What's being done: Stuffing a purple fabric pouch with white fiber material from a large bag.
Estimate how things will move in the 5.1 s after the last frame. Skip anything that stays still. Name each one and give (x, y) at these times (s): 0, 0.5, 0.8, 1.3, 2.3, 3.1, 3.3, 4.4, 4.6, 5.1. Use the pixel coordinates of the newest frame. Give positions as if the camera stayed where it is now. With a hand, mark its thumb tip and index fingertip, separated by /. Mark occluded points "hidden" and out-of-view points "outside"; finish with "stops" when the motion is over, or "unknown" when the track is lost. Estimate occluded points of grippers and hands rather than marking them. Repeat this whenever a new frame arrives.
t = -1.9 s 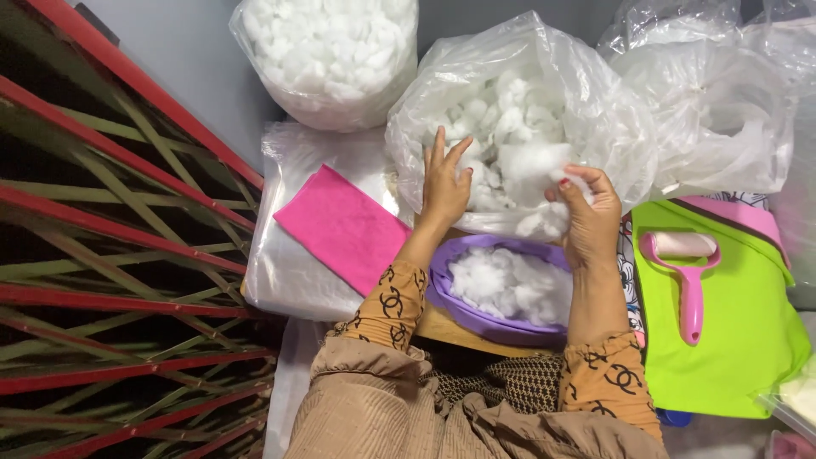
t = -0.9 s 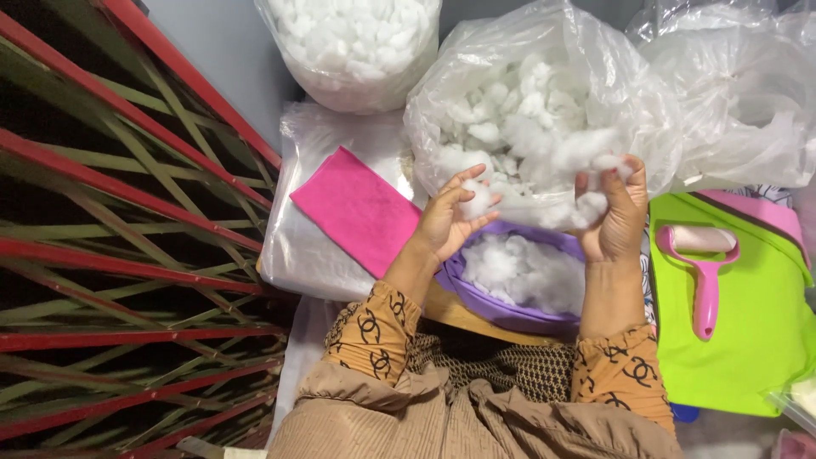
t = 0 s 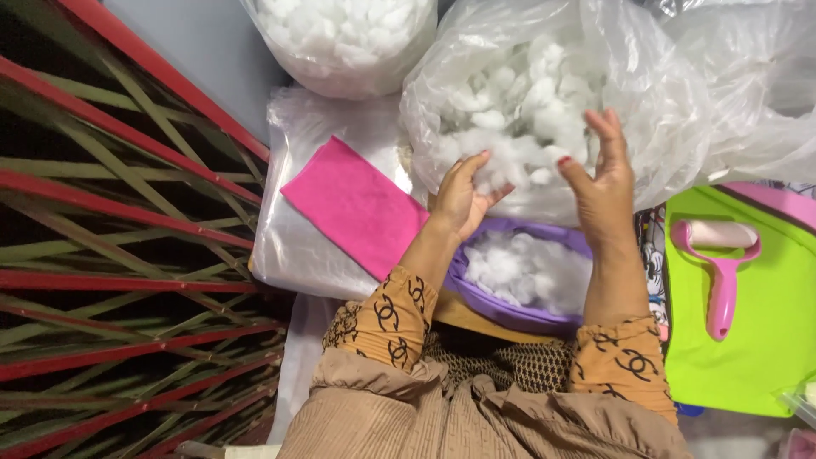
clump of white fiber stuffing: (507, 161) (517, 190) (542, 241) (521, 262) (509, 257) hidden hidden hidden hidden hidden
left hand: (487, 150)/(486, 152) (487, 166)/(486, 171) (507, 230)/(506, 214) (492, 274)/(509, 242) (482, 254)/(485, 247) (513, 262)/(505, 253) (516, 262)/(520, 242) (531, 282)/(538, 243) (525, 291)/(536, 255) (465, 178)/(466, 161)
right hand: (565, 151)/(593, 115) (548, 209)/(550, 192) (589, 243)/(584, 225) (540, 287)/(542, 244) (527, 256)/(525, 231) (549, 294)/(542, 260) (584, 284)/(573, 263) (565, 285)/(559, 258) (553, 296)/(545, 260) (507, 200)/(505, 183)

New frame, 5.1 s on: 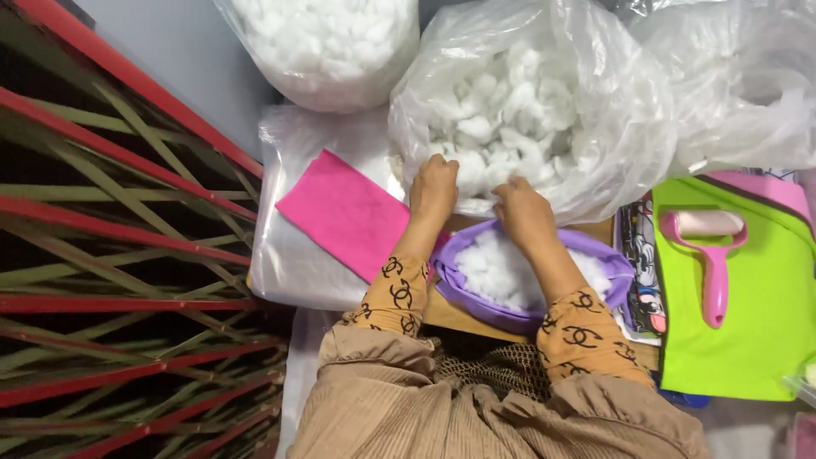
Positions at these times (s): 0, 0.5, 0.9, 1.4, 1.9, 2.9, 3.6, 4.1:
clump of white fiber stuffing: (477, 176) (500, 178) (527, 197) (516, 268) (518, 262) hidden hidden hidden
left hand: (454, 183)/(455, 166) (487, 179)/(484, 162) (491, 196)/(491, 178) (498, 276)/(509, 258) (511, 270)/(518, 236) (512, 291)/(514, 280) (531, 275)/(519, 267) (537, 278)/(526, 275)
right hand: (497, 202)/(494, 185) (528, 181)/(530, 151) (564, 198)/(570, 169) (538, 288)/(521, 266) (529, 264)/(519, 252) (538, 283)/(532, 258) (558, 279)/(551, 266) (573, 259)/(573, 246)

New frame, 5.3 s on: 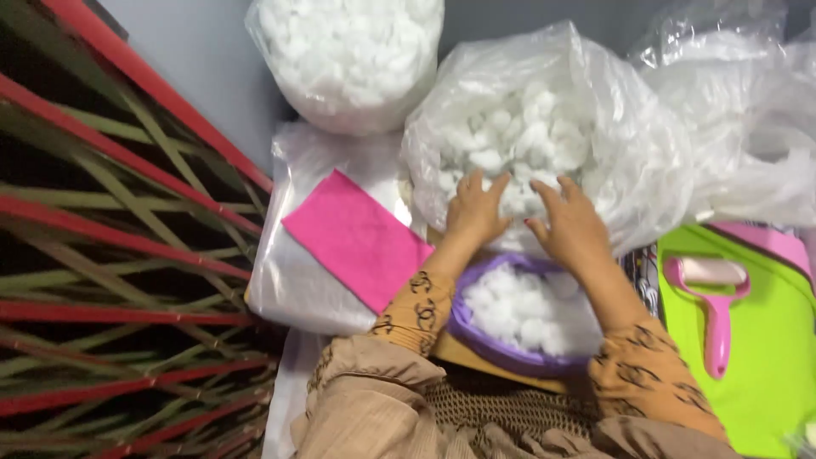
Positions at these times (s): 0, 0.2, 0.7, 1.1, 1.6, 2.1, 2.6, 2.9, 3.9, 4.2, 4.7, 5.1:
clump of white fiber stuffing: hidden (507, 206) (617, 196) (556, 295) (544, 298) (532, 309) hidden hidden hidden hidden hidden hidden
clump of white fiber stuffing: hidden hidden hidden hidden hidden hidden hidden hidden hidden hidden (504, 172) (518, 184)
left hand: (508, 216)/(506, 177) (491, 220)/(494, 203) (515, 202)/(528, 171) (545, 290)/(535, 238) (535, 288)/(535, 250) (523, 322)/(528, 297) (505, 310)/(522, 298) (531, 318)/(532, 286) (533, 316)/(538, 287) (524, 212)/(522, 175) (497, 190)/(493, 169) (498, 191)/(507, 172)
right hand: (531, 221)/(534, 183) (516, 221)/(511, 198) (577, 202)/(587, 179) (550, 305)/(539, 272) (561, 327)/(557, 266) (546, 327)/(531, 311) (560, 323)/(550, 293) (550, 323)/(545, 288) (545, 316)/(546, 285) (537, 241)/(542, 203) (502, 191)/(509, 151) (535, 201)/(526, 173)

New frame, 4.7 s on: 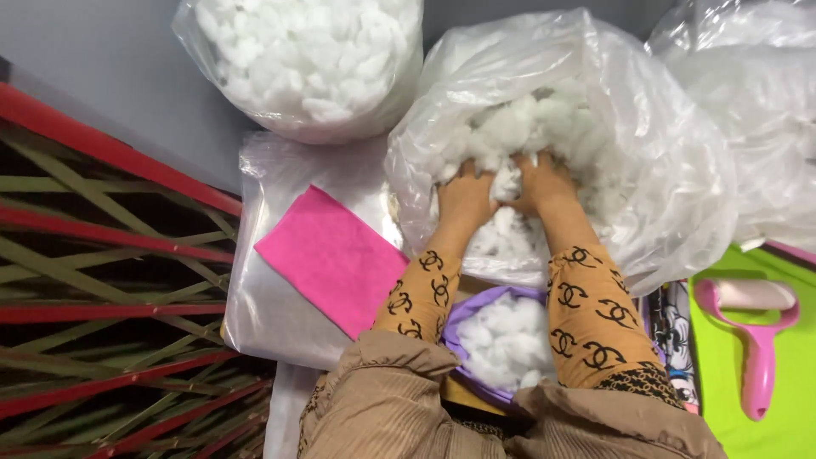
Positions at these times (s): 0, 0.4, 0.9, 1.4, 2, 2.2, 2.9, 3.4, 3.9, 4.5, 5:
clump of white fiber stuffing: (506, 180) (522, 197) (513, 233) (520, 214) (537, 236) (554, 271) (570, 341) (572, 353) (550, 351) hidden hidden
left hand: (499, 201)/(494, 176) (500, 207)/(510, 184) (493, 243)/(499, 214) (493, 222)/(497, 215) (518, 240)/(524, 226) (526, 277)/(533, 248) (520, 341)/(542, 344) (505, 334)/(522, 344) (515, 360)/(534, 341) (534, 389)/(543, 346) (515, 356)/(530, 323)
right hand: (505, 202)/(513, 155) (543, 217)/(532, 183) (520, 250)/(518, 217) (547, 229)/(539, 220) (558, 240)/(561, 224) (589, 275)/(593, 256) (608, 372)/(605, 310) (625, 380)/(614, 351) (583, 366)/(568, 343) (547, 384)/(539, 335) (557, 381)/(547, 324)

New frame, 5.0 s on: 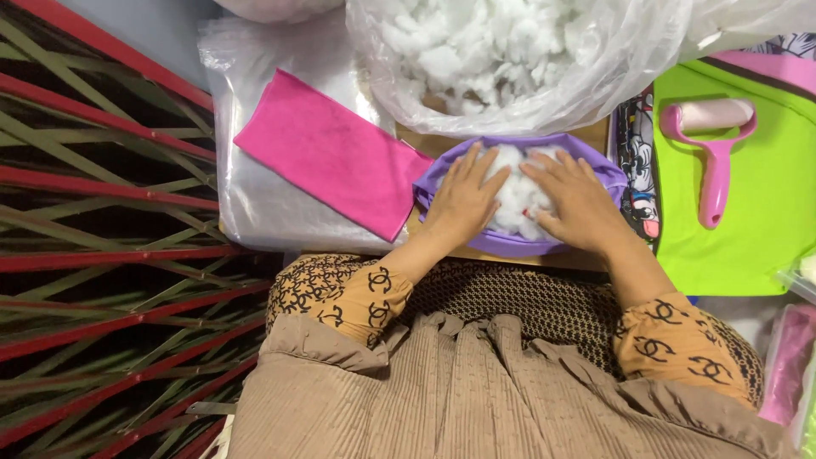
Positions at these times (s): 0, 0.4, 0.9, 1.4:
left hand: (495, 205)/(506, 169) (492, 203)/(495, 170) (498, 207)/(501, 168) (529, 192)/(541, 164)
right hand: (533, 217)/(521, 166) (517, 208)/(511, 168) (504, 221)/(501, 175) (543, 195)/(539, 164)

